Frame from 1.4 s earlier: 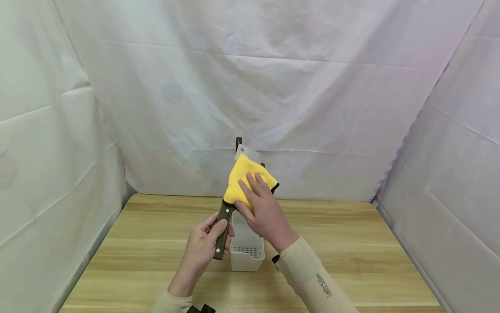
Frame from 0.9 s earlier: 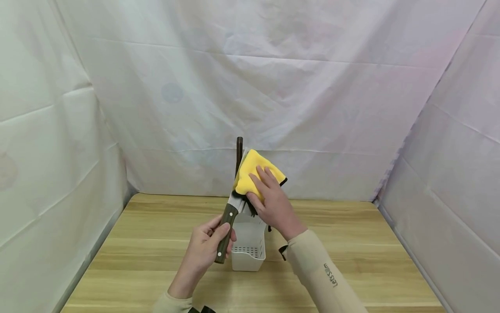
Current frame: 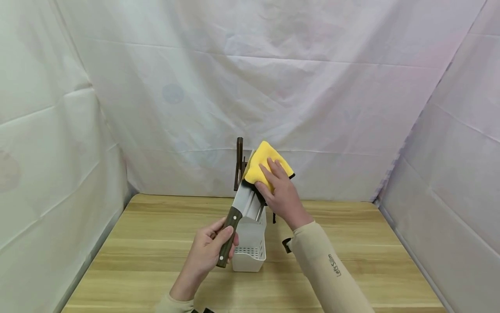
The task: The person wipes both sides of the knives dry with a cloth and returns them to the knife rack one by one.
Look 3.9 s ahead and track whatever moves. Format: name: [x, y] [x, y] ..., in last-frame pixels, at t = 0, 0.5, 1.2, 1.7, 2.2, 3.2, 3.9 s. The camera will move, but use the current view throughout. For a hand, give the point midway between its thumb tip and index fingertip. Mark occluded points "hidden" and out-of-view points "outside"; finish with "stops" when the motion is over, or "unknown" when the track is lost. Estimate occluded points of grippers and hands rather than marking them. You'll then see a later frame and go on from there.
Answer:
cleaver with dark wooden handle: [244, 201] [241, 201] [236, 200] [237, 200] [240, 200] [238, 200] [234, 195]
yellow cloth with black trim: [267, 168] [261, 180] [254, 190] [256, 189] [257, 186] [261, 185] [257, 183]
right hand: [258, 174] [250, 191] [239, 206] [240, 203] [242, 196] [250, 197] [249, 194]

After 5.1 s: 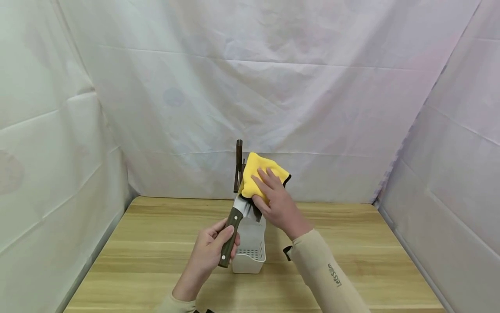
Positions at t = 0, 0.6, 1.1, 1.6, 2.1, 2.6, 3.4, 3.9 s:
yellow cloth with black trim: [264, 177] [257, 185] [266, 174] [259, 183] [252, 192] [257, 186] [268, 182] [276, 184]
right hand: [253, 186] [244, 196] [253, 182] [246, 195] [237, 208] [246, 197] [266, 192] [279, 187]

